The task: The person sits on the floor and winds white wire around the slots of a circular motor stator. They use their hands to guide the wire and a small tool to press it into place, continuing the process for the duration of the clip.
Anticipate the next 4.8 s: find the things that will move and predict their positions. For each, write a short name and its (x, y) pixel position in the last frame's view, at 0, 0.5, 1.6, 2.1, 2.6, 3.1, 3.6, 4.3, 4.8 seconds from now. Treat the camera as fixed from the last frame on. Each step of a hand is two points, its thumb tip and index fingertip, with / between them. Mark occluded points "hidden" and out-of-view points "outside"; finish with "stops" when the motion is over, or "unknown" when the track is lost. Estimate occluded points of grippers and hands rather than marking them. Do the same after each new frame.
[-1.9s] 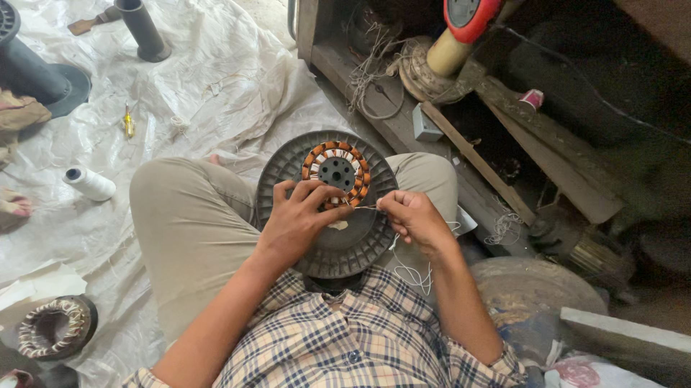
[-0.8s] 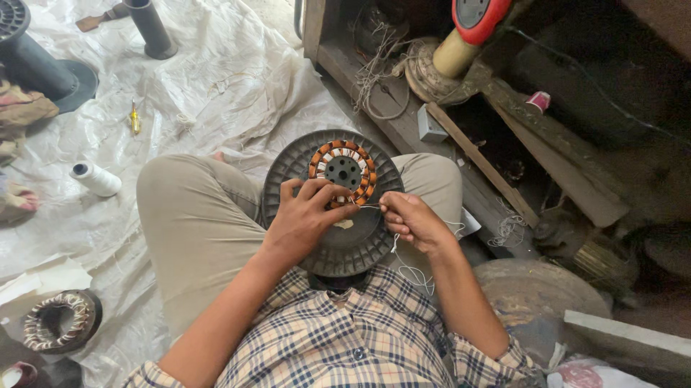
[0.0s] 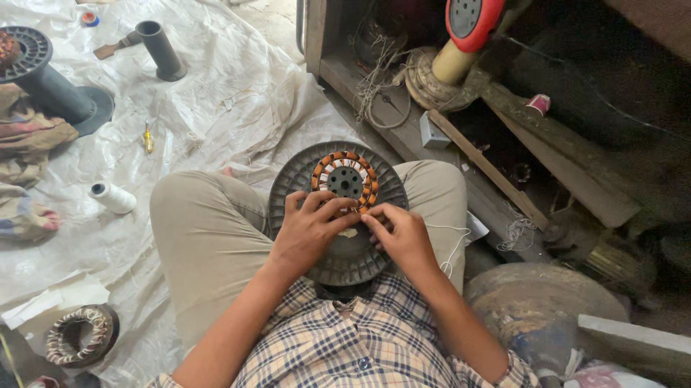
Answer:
white binding thread: (451, 246) (453, 244) (407, 266) (405, 274) (386, 253) (402, 254) (411, 303) (421, 278) (418, 280)
left hand: (339, 229)/(358, 215) (341, 228)/(361, 215) (341, 229)/(361, 217) (346, 230)/(363, 213) (368, 285)/(395, 278) (366, 378)/(381, 379) (356, 211)/(354, 201) (351, 211)/(343, 206) (353, 214)/(342, 211)
right hand: (364, 219)/(365, 218) (361, 199)/(351, 185) (356, 168)/(355, 163) (649, 297)/(617, 244) (442, 251)/(461, 204) (419, 266)/(408, 267) (453, 364)/(448, 352) (495, 290)/(493, 281) (455, 223)/(460, 209)

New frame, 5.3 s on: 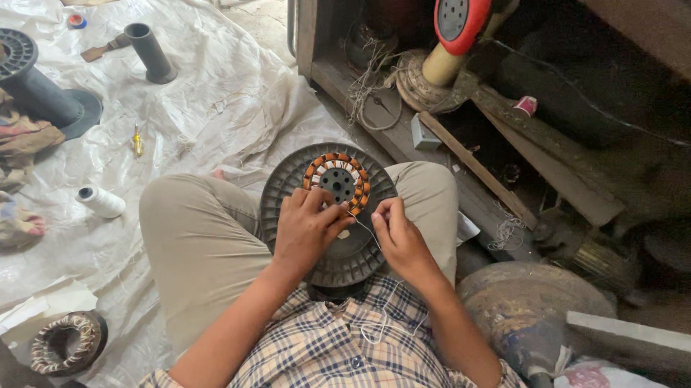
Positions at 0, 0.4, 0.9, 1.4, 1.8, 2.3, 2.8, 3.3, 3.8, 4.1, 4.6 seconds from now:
white binding thread: (382, 302) (385, 296) (389, 286) (378, 324) (378, 327) (379, 323) (391, 287) (381, 277) (409, 272) (392, 269) (406, 268)
left hand: (353, 223)/(344, 210) (351, 225)/(349, 212) (353, 229)/(353, 217) (354, 228)/(351, 222) (352, 227)/(347, 217) (347, 230)/(350, 217) (347, 229)/(355, 214) (354, 224)/(347, 210) (364, 213)/(350, 212) (416, 375)/(432, 367) (341, 219)/(337, 196)
right hand: (375, 214)/(381, 210) (372, 221)/(375, 217) (373, 219)/(372, 219) (363, 224)/(365, 218) (363, 234)/(355, 210) (357, 232)/(350, 198) (351, 188)/(352, 169) (412, 182)/(411, 179) outside/(663, 287) (383, 250)/(382, 215) (442, 306)/(428, 306)

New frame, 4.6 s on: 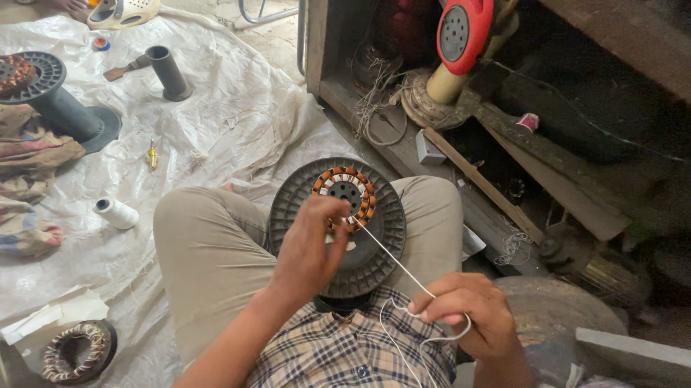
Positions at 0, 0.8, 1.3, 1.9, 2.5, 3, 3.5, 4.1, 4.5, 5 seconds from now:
white binding thread: (410, 276) (445, 271) (432, 281) (368, 231) (422, 302) (420, 300) (419, 295) (419, 295) (435, 279) (376, 227)
right hand: (446, 313)/(433, 313) (493, 302)/(501, 270) (481, 286)/(473, 280) (378, 224)/(373, 207) (389, 250)/(390, 236) (393, 252)/(381, 250) (383, 229)/(383, 228) (380, 226)/(377, 229) (365, 234)/(371, 233) (383, 213)/(392, 203)

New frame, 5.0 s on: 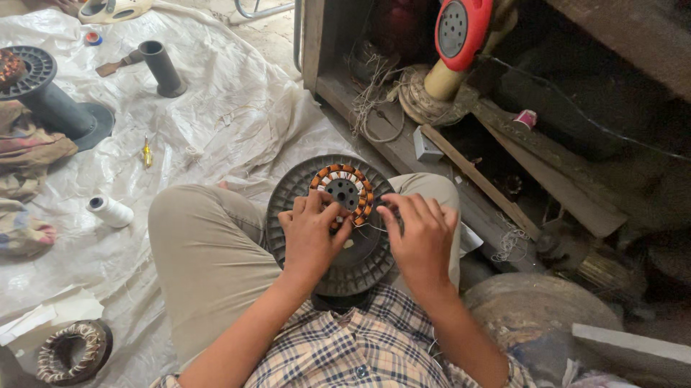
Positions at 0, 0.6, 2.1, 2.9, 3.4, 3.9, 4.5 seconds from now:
white binding thread: (374, 226) (390, 281) (434, 306) (440, 310) (412, 285) (409, 280) (371, 243)
right hand: (381, 212)/(389, 202) (416, 182)/(409, 179) (518, 379)/outside (494, 236)/(494, 224) (394, 238)/(391, 226) (391, 237)/(387, 246) (372, 232)/(375, 226)

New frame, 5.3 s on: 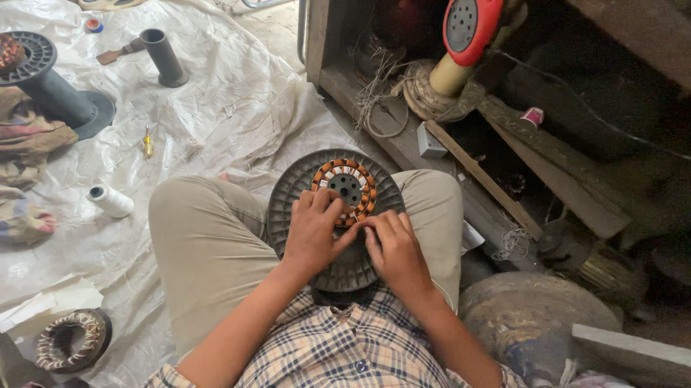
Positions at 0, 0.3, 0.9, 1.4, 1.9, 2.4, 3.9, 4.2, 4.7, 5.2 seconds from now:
white binding thread: (441, 293) (367, 232) (368, 231) (381, 250) (416, 285) (395, 244) (419, 308) (417, 312) (417, 278) (384, 294)
left hand: (356, 230)/(345, 212) (356, 232)/(347, 212) (357, 229)/(347, 212) (356, 232)/(348, 213) (361, 229)/(351, 213) (397, 279)/(401, 272) (351, 224)/(352, 212) (355, 219)/(352, 213) (353, 222)/(346, 215) (356, 227)/(351, 219)
right hand: (368, 234)/(365, 224) (372, 233)/(366, 219) (358, 238)/(362, 212) (352, 205)/(352, 199) (464, 221)/(447, 225) (427, 249)/(426, 228) outside outside (533, 291)/(559, 280) (407, 224)/(408, 219)

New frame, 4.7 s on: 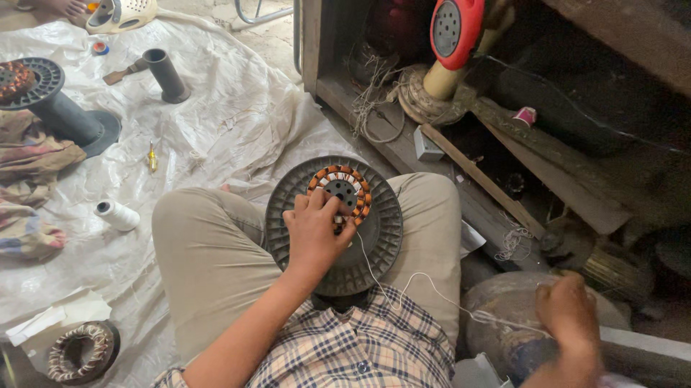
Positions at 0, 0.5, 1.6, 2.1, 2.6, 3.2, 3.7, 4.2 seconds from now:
white binding thread: (419, 276) (383, 292) (381, 289) (380, 286) stops
right hand: (536, 284)/(561, 272) (403, 222)/(404, 217) (364, 233)/(364, 225) (364, 229)/(365, 222) (359, 228)/(363, 222) (365, 242)/(359, 224) (364, 260)/(372, 246) (366, 240)/(370, 236)

